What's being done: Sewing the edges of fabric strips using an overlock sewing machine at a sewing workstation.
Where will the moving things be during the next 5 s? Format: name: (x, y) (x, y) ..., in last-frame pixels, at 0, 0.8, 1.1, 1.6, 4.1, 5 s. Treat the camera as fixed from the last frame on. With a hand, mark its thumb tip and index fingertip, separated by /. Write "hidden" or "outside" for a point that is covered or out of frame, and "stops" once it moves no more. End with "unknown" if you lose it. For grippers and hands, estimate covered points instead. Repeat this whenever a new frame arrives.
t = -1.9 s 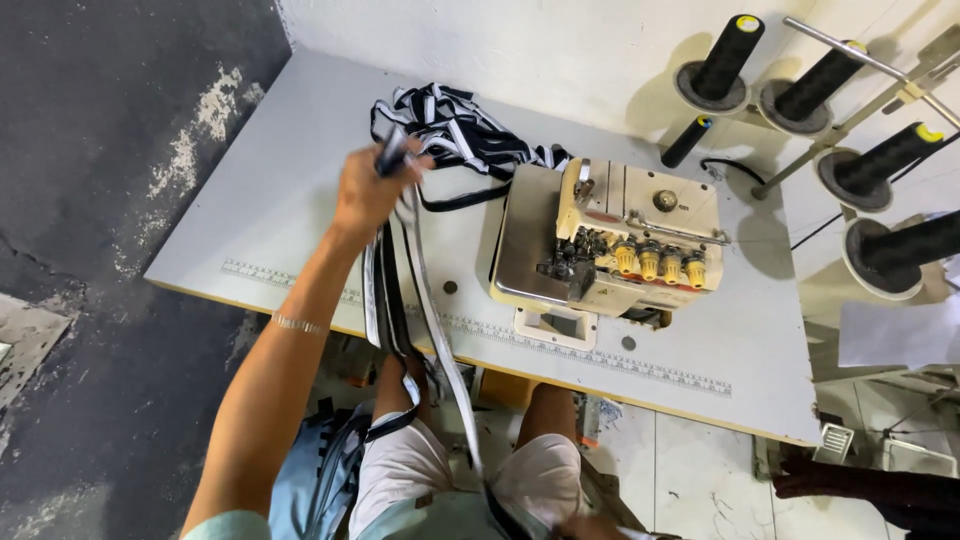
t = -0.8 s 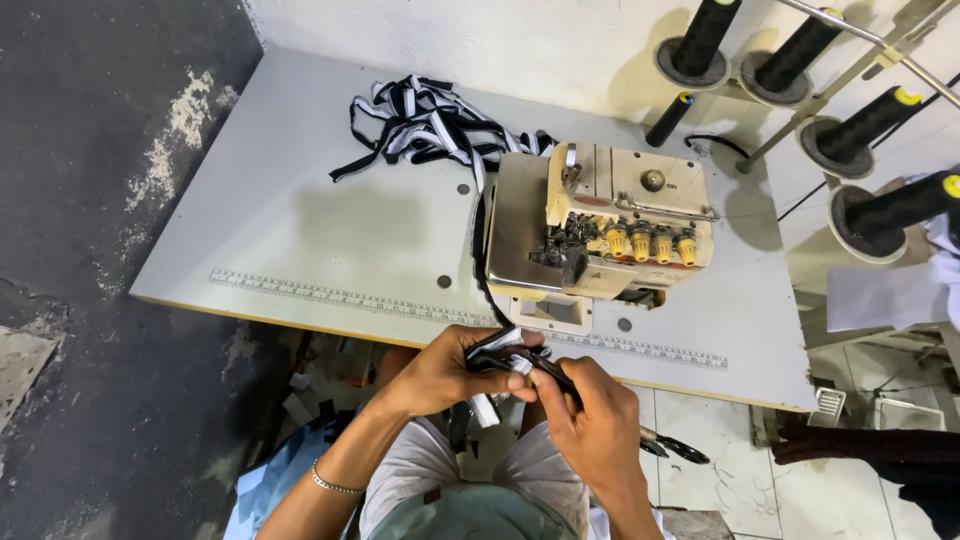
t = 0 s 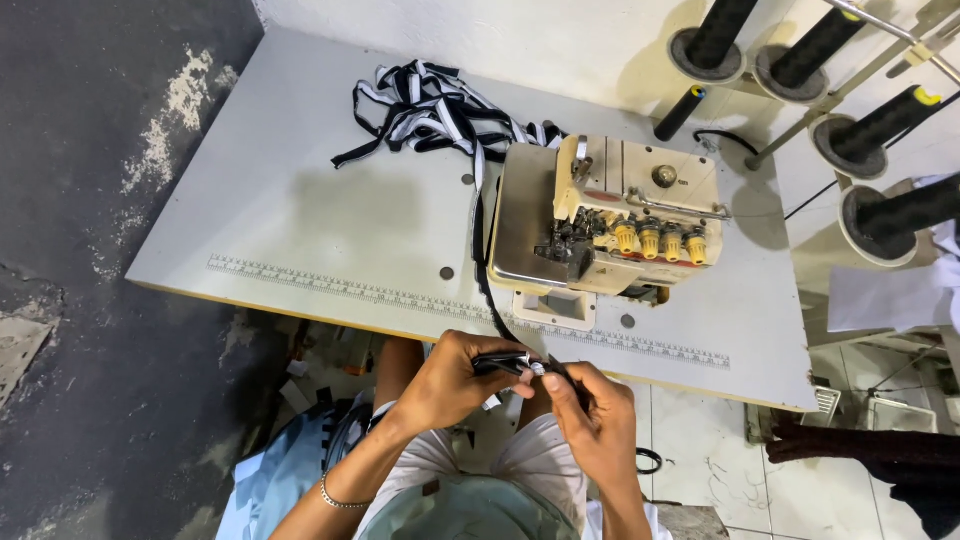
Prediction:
bundle of cut black-and-white fabric strips: (495, 364) (443, 360) (465, 354) (472, 416) (385, 216) (448, 339)
black scissors: (588, 405) (540, 427) (520, 417) (511, 447) hidden (553, 396)
left hand: (531, 376)/(537, 363) (450, 325)/(477, 317) (465, 327)/(498, 315) (454, 393)/(496, 391) (402, 146)/(422, 164) (496, 353)/(481, 387)
right hand: (550, 378)/(553, 400) (512, 393)/(503, 368) (481, 400)/(482, 403) (474, 402)/(496, 428) (602, 486)/(615, 481) (506, 370)/(517, 382)

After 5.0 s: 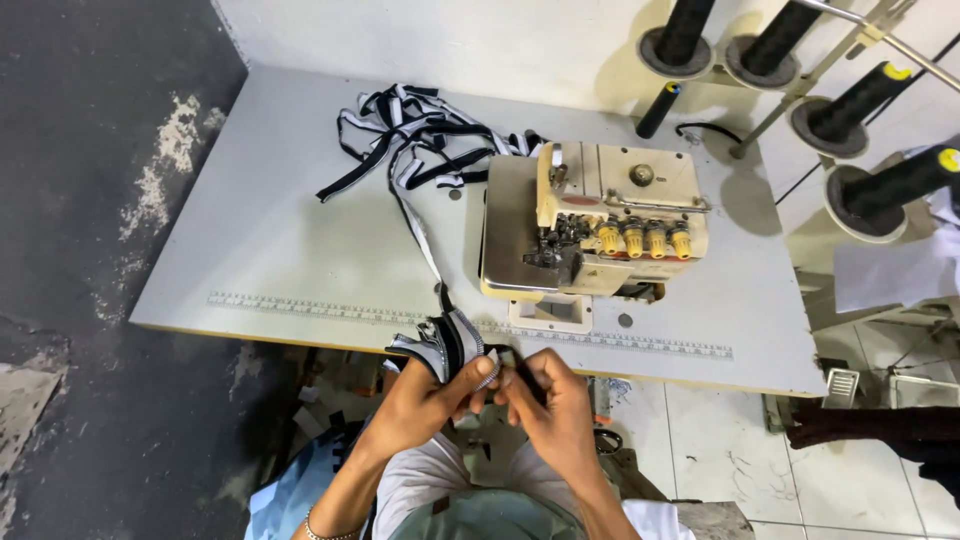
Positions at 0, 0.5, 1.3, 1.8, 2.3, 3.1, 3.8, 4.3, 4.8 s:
bundle of cut black-and-white fabric strips: (441, 351) (459, 358) (488, 364) (483, 373) (447, 411) (370, 404) (417, 403) (402, 340) (429, 358)
black scissors: (552, 399) (595, 403) (617, 419) (630, 416) (592, 396) (520, 419) (537, 514) (589, 482) (604, 436)
left hand: (488, 361)/(477, 396) (519, 391)/(518, 333) (539, 384)/(524, 358) (525, 383)/(522, 365) (475, 435)/(482, 398) (361, 384)/(382, 402) (434, 372)/(439, 370) (435, 360)/(448, 348) (472, 398)/(487, 334)
right hand: (503, 377)/(516, 388) (542, 372)/(560, 370) (565, 381)/(584, 378) (572, 376)/(590, 373) (549, 373)/(556, 383) (552, 356)/(537, 364) outside/(486, 539) (581, 410)/(547, 402) (546, 401)/(550, 413)

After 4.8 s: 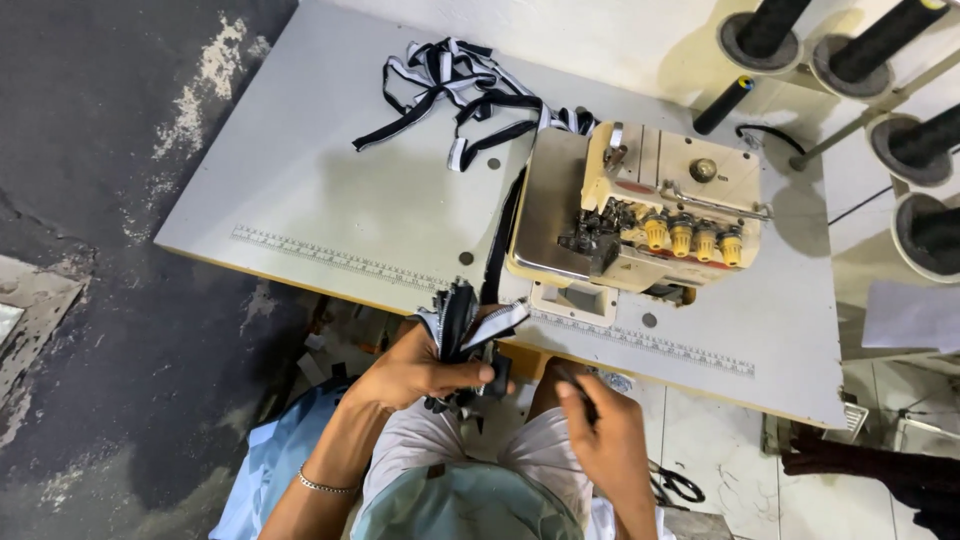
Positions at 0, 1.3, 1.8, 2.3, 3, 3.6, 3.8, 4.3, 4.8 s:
bundle of cut black-and-white fabric strips: (456, 327) (391, 358) (452, 294) (420, 215) (499, 308) (493, 337) (494, 341) (506, 347) (509, 364)
black scissors: (618, 435) (544, 418) hidden hidden (607, 420) (604, 403) (605, 404) (610, 416) (576, 442)
left hand: (495, 375)/(517, 313) (411, 385)/(423, 371) (450, 235)/(458, 237) (466, 201)/(465, 183) (533, 370)/(557, 305) (529, 381)/(562, 320) (530, 382)/(558, 314) (537, 406)/(563, 324) (545, 427)/(570, 362)
right hand: (563, 389)/(565, 402) (536, 358)/(531, 382) unknown

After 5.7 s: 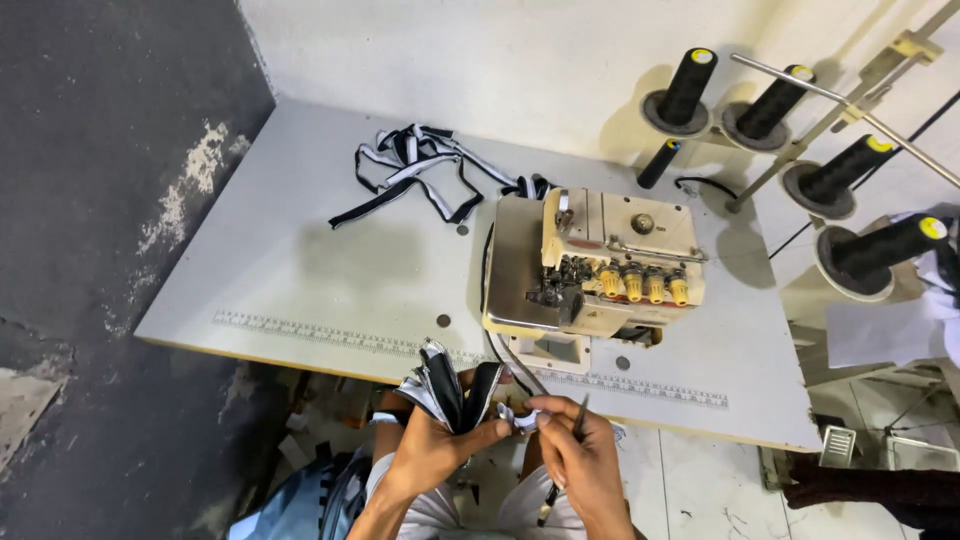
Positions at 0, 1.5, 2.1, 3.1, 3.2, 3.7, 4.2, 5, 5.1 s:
bundle of cut black-and-white fabric strips: (447, 393) (465, 435) (363, 269) (399, 333) (400, 331) (432, 367) (453, 377) (441, 378) (445, 381)
long tangled chain of black-and-white fabric strips: (429, 165) (408, 174) (417, 171) (411, 168) (412, 167) (406, 170) (415, 170) stops
black scissors: (567, 457) hidden hidden (511, 493) (513, 504) (581, 442) (589, 443) (556, 458) (556, 456)
left hand: (506, 423)/(507, 378) (484, 419)/(509, 406) (395, 251)/(397, 239) (453, 339)/(458, 309) (455, 340)/(457, 305) (482, 402)/(492, 347) (504, 421)/(509, 385) (506, 408)/(501, 385) (514, 412)/(500, 386)
right hand: (540, 414)/(526, 406) outside (550, 519)/(552, 514) (463, 487)/(506, 510) (462, 505)/(505, 526) (528, 418)/(531, 421) (532, 415)/(542, 403) (515, 422)/(508, 415) (517, 417)/(511, 414)

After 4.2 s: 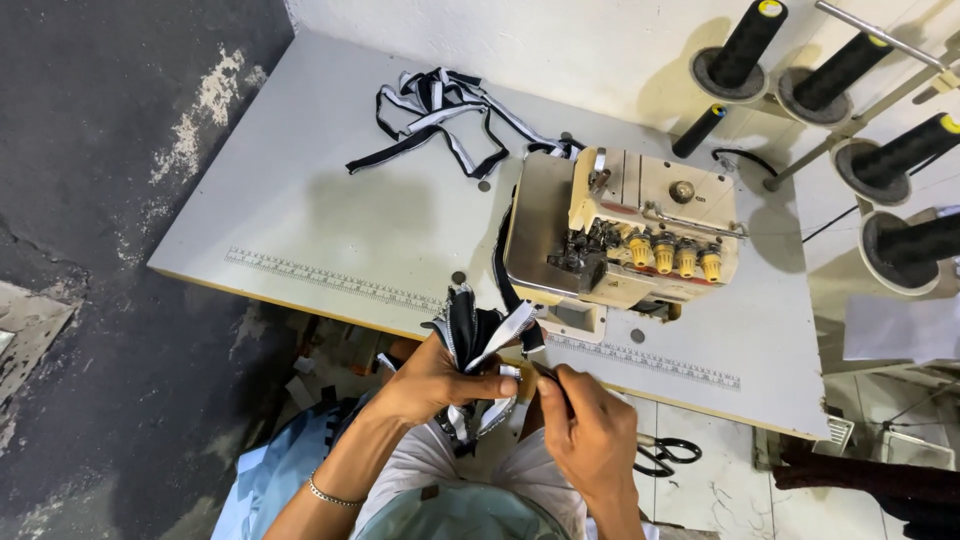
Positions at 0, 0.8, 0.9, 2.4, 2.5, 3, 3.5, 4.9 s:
bundle of cut black-and-white fabric strips: (471, 339) (457, 339) (461, 343) (453, 253) (465, 247) (478, 222) (419, 241) (437, 319)
black scissors: (603, 417) (568, 429) (568, 427) hidden hidden hidden hidden (496, 445)
left hand: (520, 388)/(527, 353) (522, 375)/(518, 351) (529, 380)/(517, 352) (487, 260)/(476, 275) (503, 252)/(482, 260) (499, 240)/(487, 234) (433, 245)/(419, 248) (478, 329)/(475, 343)
right hand: (548, 384)/(557, 373) (529, 390)/(521, 382) (531, 385)/(524, 381) unknown

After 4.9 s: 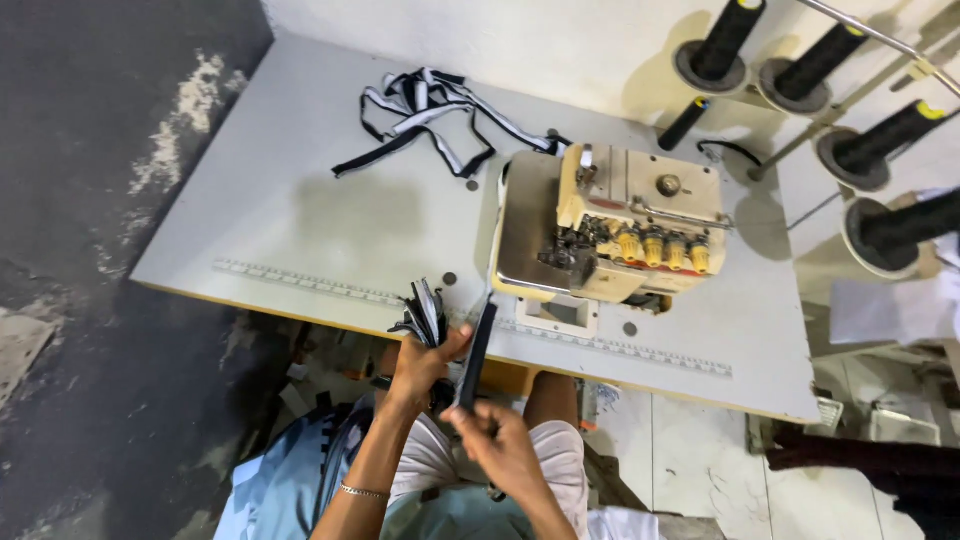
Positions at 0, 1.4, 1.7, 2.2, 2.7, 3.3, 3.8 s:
bundle of cut black-and-white fabric strips: (426, 320) (450, 341) (450, 339) (461, 352) (463, 359) (452, 347) (456, 351)
black scissors: (489, 442) (553, 415) (555, 429) (545, 420) (562, 418) (622, 437) (563, 426)
left hand: (468, 328)/(465, 341) (484, 383)/(496, 332) (489, 382)/(494, 329) (506, 401)/(505, 372) (492, 377)/(501, 390) (482, 355)/(509, 357) (489, 364)/(514, 371)
right hand: (454, 411)/(452, 427) (501, 383)/(502, 373) (518, 372)/(508, 390) (502, 379)/(502, 389) (551, 351)/(539, 364) (567, 392)/(575, 392) (517, 402)/(514, 409)

